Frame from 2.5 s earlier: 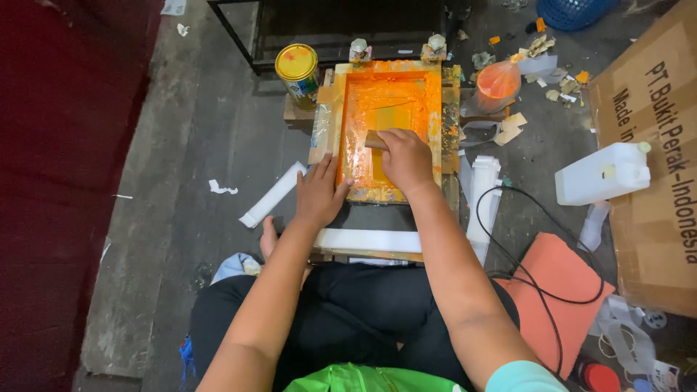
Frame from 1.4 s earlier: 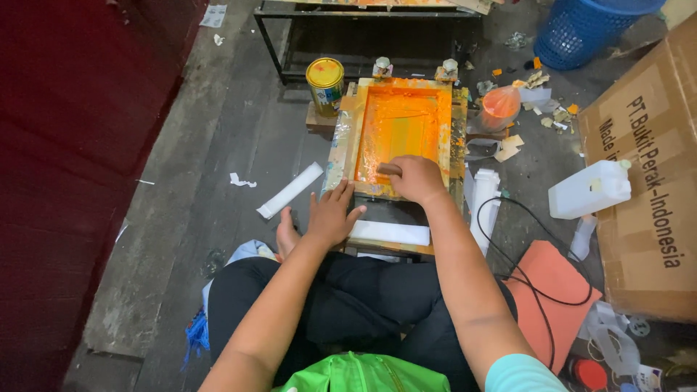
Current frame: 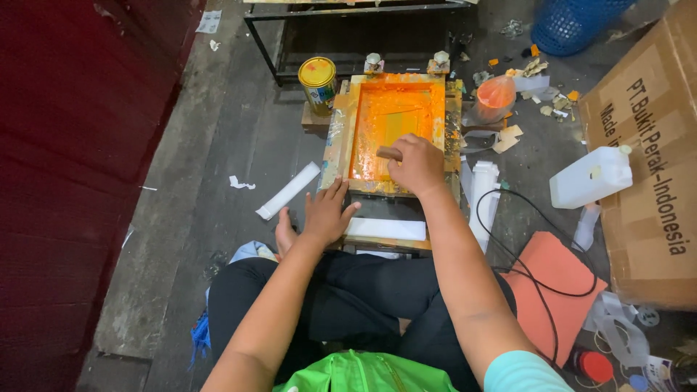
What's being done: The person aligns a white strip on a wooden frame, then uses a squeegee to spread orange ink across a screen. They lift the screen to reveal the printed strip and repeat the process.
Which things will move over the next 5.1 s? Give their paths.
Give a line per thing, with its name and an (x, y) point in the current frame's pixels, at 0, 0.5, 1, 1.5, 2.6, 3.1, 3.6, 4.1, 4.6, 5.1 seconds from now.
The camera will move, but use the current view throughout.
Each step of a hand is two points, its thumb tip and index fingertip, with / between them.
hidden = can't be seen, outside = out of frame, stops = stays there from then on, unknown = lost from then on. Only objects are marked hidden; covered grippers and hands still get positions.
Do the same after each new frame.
wooden squeegee: (395, 155) (393, 142) (389, 158) (391, 164) (390, 168) (393, 156) (388, 154) (389, 181) (388, 155) (388, 160)
left hand: (360, 203)/(346, 182) (357, 177)/(345, 158) (358, 170)/(344, 152) (358, 195)/(344, 175) (357, 183)/(344, 164) (357, 186)/(342, 168) (356, 168)/(340, 152) (355, 207)/(341, 186) (355, 182)/(341, 163) (355, 175)/(341, 158)
right hand: (395, 160)/(393, 158) (397, 153)/(389, 133) (388, 167)/(384, 150) (392, 169)/(397, 171) (388, 174)/(383, 162) (400, 162)/(391, 154) (394, 164)/(383, 147) (395, 186)/(388, 183) (394, 162)/(386, 149) (390, 168)/(385, 151)

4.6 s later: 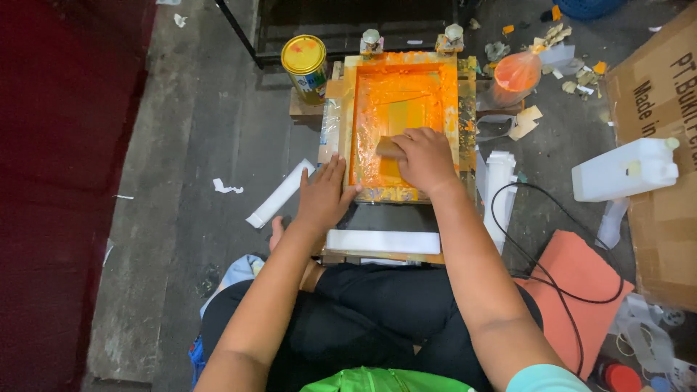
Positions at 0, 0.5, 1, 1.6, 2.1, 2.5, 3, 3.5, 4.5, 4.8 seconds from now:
wooden squeegee: (396, 148) (396, 154) (402, 177) (398, 150) (399, 152) (400, 168) (394, 167) (396, 155) (396, 174) (397, 163)
left hand: (361, 183)/(342, 160) (360, 175)/(343, 153) (362, 206)/(345, 179) (363, 174)/(345, 152) (364, 174)/(344, 150) (366, 203)/(347, 177) (363, 191)/(345, 166) (365, 168)/(345, 148) (367, 200)/(348, 175) (360, 193)/(347, 170)
right hand: (403, 157)/(393, 141) (399, 164)/(392, 143) (405, 188)/(397, 172) (404, 158)/(391, 146) (407, 160)/(394, 144) (405, 174)/(393, 164) (398, 178)/(386, 164) (406, 163)/(390, 145) (408, 183)/(391, 173) (406, 172)/(394, 158)

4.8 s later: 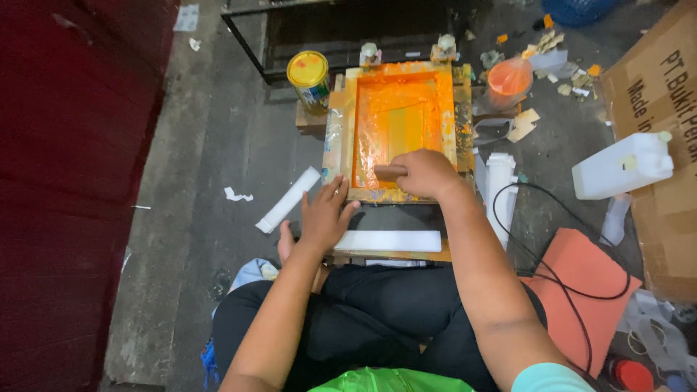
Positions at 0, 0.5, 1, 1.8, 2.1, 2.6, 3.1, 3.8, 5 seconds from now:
wooden squeegee: (394, 172) (395, 147) (397, 174) (399, 142) (397, 160) (408, 194) (449, 179) (440, 195) (451, 152)
left hand: (359, 202)/(346, 180) (356, 186)/(343, 165) (363, 211)/(347, 185) (358, 185)/(344, 162) (361, 184)/(346, 161) (360, 217)/(350, 195) (362, 219)/(350, 195) (360, 218)/(349, 195) (397, 223)/(396, 202)
right hand: (404, 180)/(392, 167) (407, 152)/(389, 140) (406, 179)/(390, 167) (411, 149)/(394, 134) (405, 170)/(394, 153) (417, 198)/(405, 191) (463, 190)/(448, 169) (431, 215)/(431, 173) (427, 180)/(433, 158)

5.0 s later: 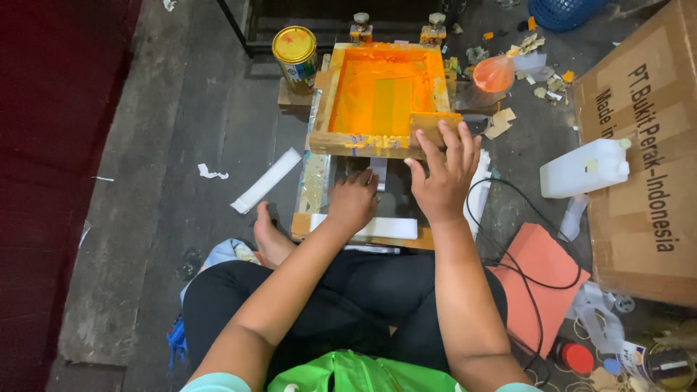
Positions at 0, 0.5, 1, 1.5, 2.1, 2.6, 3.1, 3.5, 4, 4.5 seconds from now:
wooden squeegee: (435, 127) (451, 141) (418, 165) (406, 161) stops
orange-inked wooden printing screen: (384, 98) (391, 100) (382, 109) stops
translucent white strip: (378, 171) (369, 174) (335, 176) (353, 171) (376, 188) (372, 196) (347, 187) (329, 181) (314, 175) (315, 176)
left hand: (376, 199)/(376, 179) (347, 200)/(347, 190) (289, 192)/(292, 187) (304, 186)/(312, 183) (327, 197)/(331, 193) (329, 198)/(327, 201) (306, 173)/(311, 178) (287, 168)/(286, 165) (269, 165)/(271, 162) (287, 168)/(299, 154)
right hand: (408, 156)/(416, 133) (411, 159)/(419, 135) (406, 179)/(402, 156) (361, 200)/(370, 157) (332, 196)/(324, 191) (343, 197)/(333, 184) (354, 187)/(348, 173) (356, 182)/(352, 168) (366, 178)/(360, 165) (371, 178)/(364, 166)

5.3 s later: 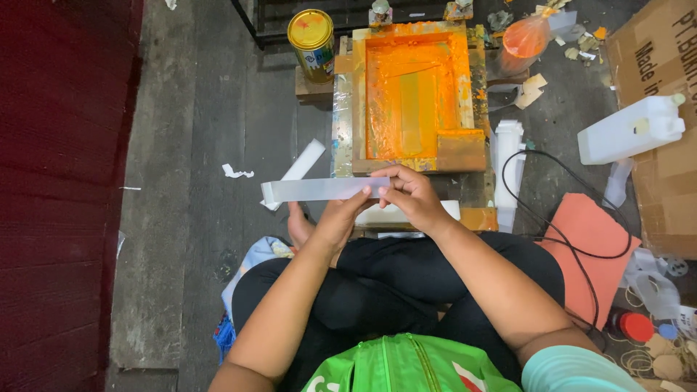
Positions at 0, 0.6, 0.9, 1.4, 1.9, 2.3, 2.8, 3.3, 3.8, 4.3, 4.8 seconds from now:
translucent white strip: (327, 189) (346, 182) (361, 172) (377, 160) (374, 156) (383, 158) (386, 154) (419, 177) (431, 182) (407, 182) (369, 178)
left hand: (369, 189)/(369, 177) (363, 179)/(366, 180) (350, 174)/(360, 176) (326, 168)/(326, 161) (320, 169)/(317, 163) (316, 184)/(321, 167) (327, 173)/(322, 162) (364, 187)/(354, 183) (375, 191)/(365, 190) (350, 184)/(339, 183) (319, 177)/(304, 178)
right hand: (380, 191)/(371, 175) (402, 176)/(394, 160) (417, 166)/(410, 150) (432, 155)/(428, 144) (431, 155)/(424, 146) (449, 157)/(438, 144) (428, 154)/(440, 133) (386, 186)/(377, 171) (380, 189)/(370, 177) (389, 183)/(380, 169) (393, 179)/(386, 165)

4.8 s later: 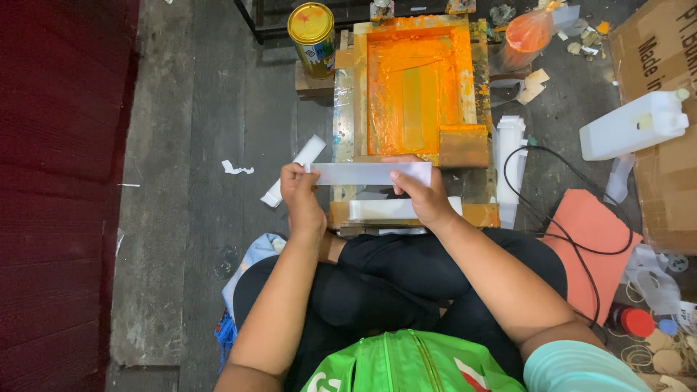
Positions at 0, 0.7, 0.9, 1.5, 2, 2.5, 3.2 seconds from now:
translucent white strip: (368, 173) (349, 167) (350, 163) (330, 189) (339, 181) (367, 166) (343, 160)
left hand: (318, 172)/(302, 173) (300, 163)/(281, 161) (279, 155)/(289, 146) (376, 185)/(376, 164) (364, 175)/(365, 164) (353, 169)/(353, 159) (291, 166)/(287, 156)
right hand: (393, 174)/(385, 160) (401, 168)/(390, 155) (402, 166)/(392, 153) (382, 187)/(372, 173) (392, 179)/(382, 164) (419, 162)/(411, 145) (403, 158)/(404, 148)

